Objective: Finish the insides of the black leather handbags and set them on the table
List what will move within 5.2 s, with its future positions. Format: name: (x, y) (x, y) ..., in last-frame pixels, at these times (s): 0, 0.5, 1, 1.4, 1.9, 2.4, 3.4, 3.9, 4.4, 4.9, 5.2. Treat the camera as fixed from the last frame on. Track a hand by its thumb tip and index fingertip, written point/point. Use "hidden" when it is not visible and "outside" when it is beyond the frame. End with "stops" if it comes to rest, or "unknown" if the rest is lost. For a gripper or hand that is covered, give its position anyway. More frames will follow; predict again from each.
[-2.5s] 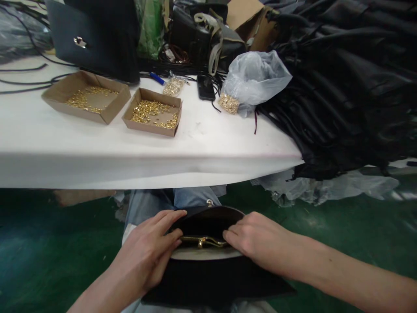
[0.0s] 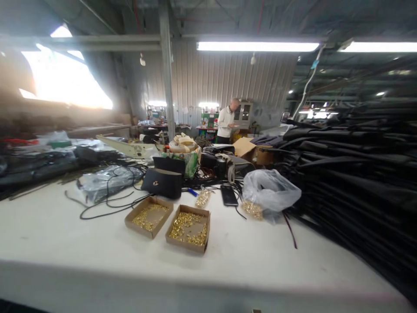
black leather handbag with wrapped handle: hidden hidden (78, 215) (53, 204) (60, 206) stops
black leather handbag with gold clasp: (163, 180) (163, 180) (163, 180) (163, 180) (160, 175) (165, 177) outside outside outside outside outside

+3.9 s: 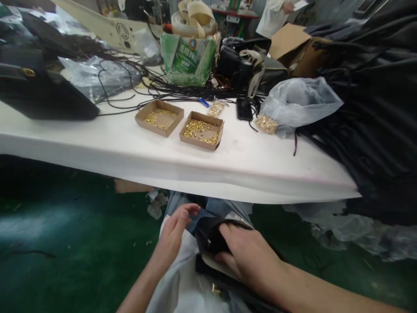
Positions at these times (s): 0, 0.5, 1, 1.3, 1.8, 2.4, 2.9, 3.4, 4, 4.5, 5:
black leather handbag with gold clasp: (225, 252) (234, 265) (241, 263) (241, 262) (241, 259) (243, 253) (231, 238) (232, 228) (233, 217) (247, 239) (248, 234)
left hand: (188, 207)/(199, 208) (200, 250)/(199, 227) (209, 238)/(209, 225) (207, 229)/(209, 226) (207, 220)/(210, 224) (212, 214)/(215, 217) (208, 219)/(217, 212) (225, 213)/(229, 207) (222, 204)/(226, 205) (225, 201)/(231, 204) (228, 202)/(234, 206)
right hand: (224, 253)/(218, 237) (215, 237)/(216, 234) (223, 232)/(225, 234) (223, 234)/(223, 236) (229, 225)/(221, 223) (230, 218)/(224, 220) (233, 219)/(218, 214) (230, 170)/(228, 176) (209, 126)/(206, 130) (209, 125)/(207, 126) (218, 129)/(215, 130)

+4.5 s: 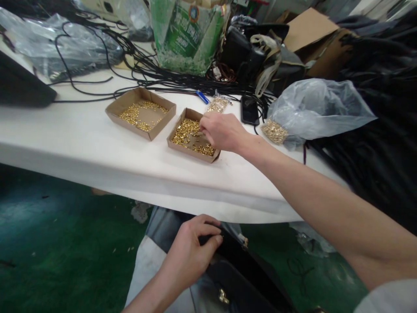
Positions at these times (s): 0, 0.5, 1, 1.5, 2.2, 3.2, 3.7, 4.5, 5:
black leather handbag with gold clasp: (242, 280) (244, 272) (230, 237) (235, 240) (251, 295) (245, 309) outside outside outside
small gold rivet: hidden (210, 133) (229, 119) (256, 118) (238, 248) (231, 249) (229, 253) hidden hidden
left hand: (220, 236)/(228, 243) (224, 238)/(232, 247) (221, 241)/(229, 245) (224, 239)/(232, 246) (230, 240)/(239, 255) (227, 242)/(238, 257) (227, 249)/(238, 260) (224, 263)/(235, 274) (223, 264)/(234, 274)
right hand: (207, 130)/(203, 130) (217, 137)/(213, 137) (236, 118)/(237, 122) (258, 121)/(257, 122) (243, 250)/(237, 255) (237, 248)/(234, 251) (236, 255)/(226, 247) (229, 267)/(210, 254) (230, 267)/(217, 255)

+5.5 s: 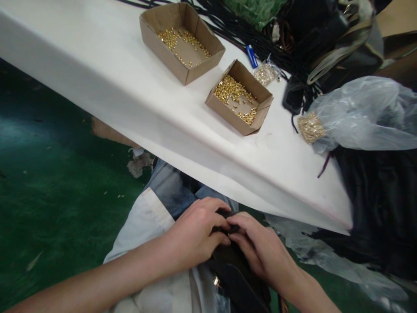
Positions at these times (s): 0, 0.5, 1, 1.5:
black leather handbag with gold clasp: (238, 276) (236, 271) (240, 267) (242, 267)
left hand: (228, 238)/(235, 237) (226, 235)/(228, 235) (215, 232)/(225, 228) (214, 232)/(223, 214)
right hand: (236, 233)/(226, 224) (232, 229)/(227, 230) (232, 228)/(225, 232) (235, 233)/(226, 233)

